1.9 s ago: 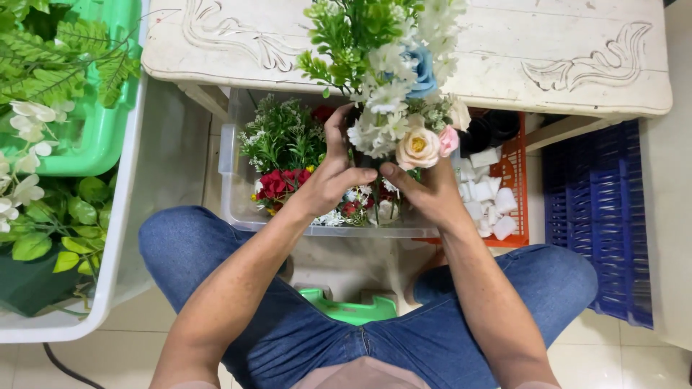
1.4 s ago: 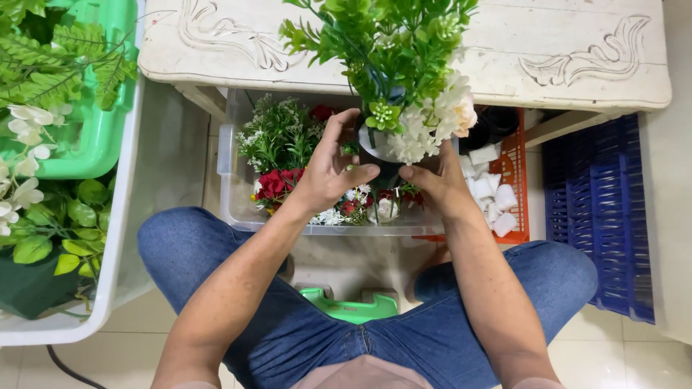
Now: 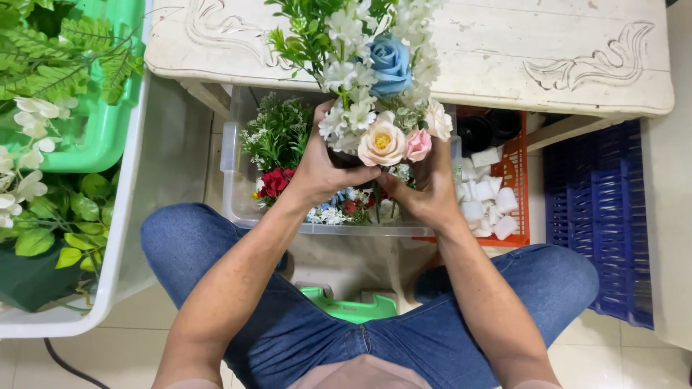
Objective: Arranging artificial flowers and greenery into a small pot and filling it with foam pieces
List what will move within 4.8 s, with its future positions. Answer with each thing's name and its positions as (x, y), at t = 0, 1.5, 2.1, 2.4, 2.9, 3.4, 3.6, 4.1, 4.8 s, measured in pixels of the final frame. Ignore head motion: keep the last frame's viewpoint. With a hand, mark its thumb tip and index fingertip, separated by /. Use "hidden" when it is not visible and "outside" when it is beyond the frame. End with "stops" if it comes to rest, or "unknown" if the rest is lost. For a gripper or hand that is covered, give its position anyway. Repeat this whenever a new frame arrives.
artificial flower arrangement in black pot: (378, 81) (376, 86) (378, 89) (368, 86) (393, 85) (397, 85) (395, 88) (358, 24) outside
left hand: (380, 176)/(348, 107) (345, 169)/(365, 129) (350, 177)/(369, 135) (371, 165)/(372, 121) (392, 165)/(347, 110) (391, 175)/(346, 115) (387, 175)/(345, 118) (358, 101)/(308, 45) (273, 2)/outside
right hand: (377, 178)/(418, 116) (375, 185)/(415, 162) (384, 184)/(417, 162) (401, 158)/(420, 135) (374, 169)/(391, 129) (372, 170)/(380, 148) (370, 164)/(381, 145) (338, 95)/(354, 58) (267, 1)/outside

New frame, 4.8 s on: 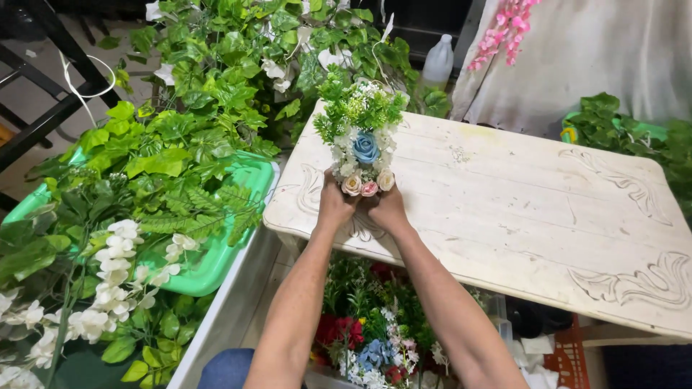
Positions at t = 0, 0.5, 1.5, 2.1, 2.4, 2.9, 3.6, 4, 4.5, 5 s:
artificial flower arrangement in black pot: (364, 143) (352, 125) (342, 139) stops
small black plastic pot: hidden hidden hidden hidden hidden hidden hidden hidden (558, 313) (549, 356)
left hand: (363, 194)/(340, 175) (348, 175)/(328, 156) (344, 183)/(321, 161) (374, 231)/(358, 213) (399, 267)/(394, 251) (498, 337)/(498, 316) (542, 357)/(549, 344) (526, 345)/(525, 347) (579, 350)/(569, 328) (550, 388)/(530, 335)
right hand: (361, 197)/(377, 176) (347, 174)/(358, 161) (352, 187)/(359, 174) (373, 236)/(383, 218) (404, 270)/(412, 259) (523, 316)/(529, 313) (537, 377)/(540, 374) (512, 384)/(521, 379) (508, 382)/(528, 379) (514, 372)/(529, 361)

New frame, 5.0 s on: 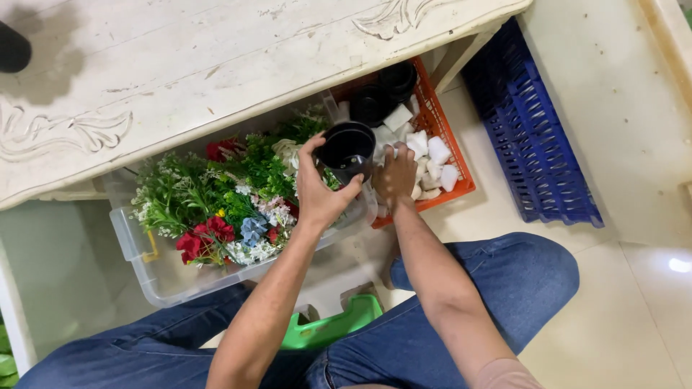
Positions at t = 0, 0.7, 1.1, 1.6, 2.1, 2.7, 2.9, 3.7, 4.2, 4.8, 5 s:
small black plastic pot: (347, 149) (349, 165) (368, 157) (362, 163) (363, 162) (352, 159) (353, 163) stops
small white foam piece: hidden (392, 131) (367, 155) (354, 173) (352, 172) (343, 169) (344, 172) stops
chunky white foam block: hidden hidden hidden hidden hidden hidden hidden (389, 126) (373, 158) (360, 163) (361, 160)
left hand: (359, 178)/(321, 140) (357, 196)/(329, 140) (372, 189)/(351, 127) (362, 167)/(355, 131) (360, 163)/(353, 130) (349, 160)/(340, 129) (350, 162)/(342, 131) (351, 164)/(341, 133) (355, 170)/(341, 136) (356, 174)/(342, 134) (356, 174)/(343, 130)
right hand: (376, 166)/(385, 148) (384, 138)/(398, 115) (364, 167)/(379, 154) (371, 140)/(360, 140) (399, 174)/(398, 145) (399, 165)/(403, 152) (378, 160)/(381, 150) (389, 142)/(393, 117) (381, 173)/(370, 139) (360, 175)/(356, 151) (357, 166)/(362, 116)

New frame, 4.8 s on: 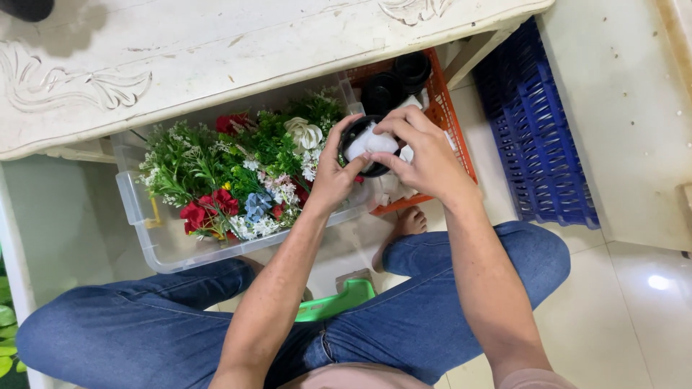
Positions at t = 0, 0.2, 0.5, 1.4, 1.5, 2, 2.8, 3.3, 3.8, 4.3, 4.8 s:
small black plastic pot: (369, 146) (372, 144) (375, 140) (376, 140) (374, 141) (378, 143) (377, 131) (377, 132) (379, 132) (382, 130) (376, 134)
small white foam piece: (358, 155) (358, 153) (360, 148) (366, 149) (363, 150) (368, 151) (370, 140) (367, 140) (367, 139) (369, 139) (363, 142)
chunky white foam block: (377, 140) (379, 138) (382, 134) (384, 131) (381, 132) (384, 135) (410, 112) (389, 113) (388, 125) (390, 123) (381, 128)
left hand: (370, 153)/(361, 111) (372, 151)/(363, 106) (374, 150)/(365, 100) (369, 143)/(366, 105) (367, 141)/(364, 106) (373, 143)/(368, 111) (371, 135)/(363, 110) (370, 133)/(363, 107) (368, 134)/(362, 104) (374, 133)/(368, 97) (368, 133)/(365, 100)
right hand: (376, 152)/(375, 127) (375, 143)/(383, 95) (375, 134)/(371, 105) (383, 133)/(378, 97) (385, 145)/(379, 94) (392, 151)/(378, 114) (403, 140)/(427, 105) (384, 128)/(389, 113) (382, 135)/(401, 130) (383, 129)/(385, 94) (383, 123)/(385, 112)

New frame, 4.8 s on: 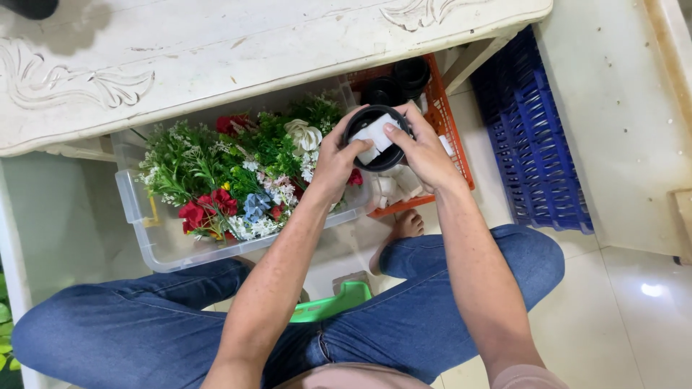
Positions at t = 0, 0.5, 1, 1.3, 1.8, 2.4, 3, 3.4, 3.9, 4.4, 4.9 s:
small black plastic pot: (376, 138) (374, 145) (371, 156) (369, 157) (365, 158) (372, 165) (375, 163) (378, 164) (377, 160) (374, 150) (373, 148)
small white foam piece: (363, 146) (362, 151) (359, 160) (356, 162) (354, 164) (357, 164) (360, 166) (362, 166) (362, 167) (361, 158) (362, 160)
chunky white foam block: (382, 132) (383, 141) (383, 152) (380, 154) (377, 154) (382, 160) (386, 163) (388, 166) (385, 163) (385, 149) (385, 145)
thin white foam piece: hidden hidden hidden hidden (411, 157) (425, 111) (378, 143) (373, 145) (368, 143) (364, 134) (362, 133)
left hand: (369, 136)/(366, 104) (379, 140)/(370, 119) (380, 148)/(371, 131) (375, 147)/(368, 132) (372, 149)/(364, 131) (376, 156)/(363, 130) (378, 159)/(369, 136) (383, 161)/(372, 135) (382, 153)/(372, 133) (379, 143)/(368, 133) (371, 133)/(362, 132)
right hand: (384, 127)/(385, 117) (417, 117)/(415, 113) (386, 171)/(406, 160) (393, 165)/(408, 149) (402, 166)/(411, 148) (419, 115)/(426, 94) (383, 147)/(384, 140) (385, 144)/(377, 144) (379, 147)/(375, 145) (380, 152)/(367, 126) (379, 150)/(373, 131)

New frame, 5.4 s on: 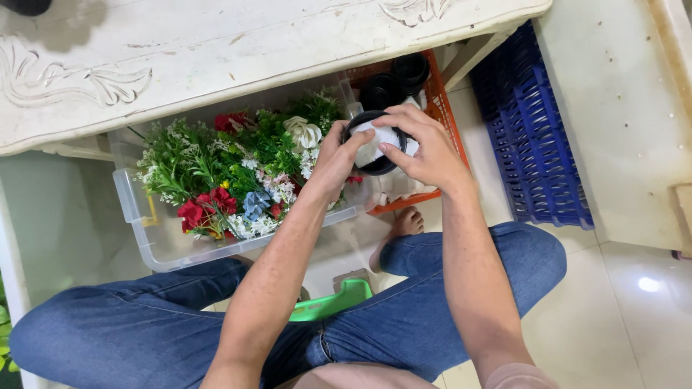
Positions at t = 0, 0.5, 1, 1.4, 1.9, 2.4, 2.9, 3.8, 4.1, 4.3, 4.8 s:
small black plastic pot: (374, 143) (372, 145) (373, 152) (366, 155) (364, 155) (339, 141) (310, 168) (312, 165) (308, 163) (296, 157) (301, 167)
small white foam piece: (363, 156) (364, 157) (368, 165) (362, 168) (365, 169) (351, 153) (323, 173) (317, 179) (315, 173) (310, 164) (315, 175)
chunky white foam block: (385, 139) (383, 139) (381, 142) (374, 147) (369, 144) (331, 132) (296, 161) (298, 163) (293, 159) (283, 153) (289, 160)
thin white foam piece: (361, 130) (361, 131) (361, 139) (354, 143) (350, 144) (329, 159) (306, 187) (306, 189) (303, 184) (295, 180) (299, 189)
flat white foam slab: hidden hidden hidden hidden (423, 143) (386, 93) (341, 119) (299, 146) (291, 140) (302, 133) (303, 144)
left hand: (372, 130)/(364, 129) (372, 135)/(358, 127) (371, 140)/(362, 128) (366, 146)/(358, 134) (362, 145)/(353, 134) (330, 144)/(325, 126) (303, 160)/(294, 143) (300, 163)/(291, 147) (295, 158)/(286, 141) (285, 151)/(275, 131) (299, 162)/(284, 142)
right hand: (381, 146)/(374, 124) (420, 137)/(418, 127) (376, 180)/(385, 166) (414, 142)/(424, 137) (426, 146)/(434, 139) (393, 92)/(399, 70) (341, 130)/(364, 93) (313, 144)/(311, 146) (302, 145)/(301, 143) (314, 135)/(290, 112) (311, 142)/(307, 144)

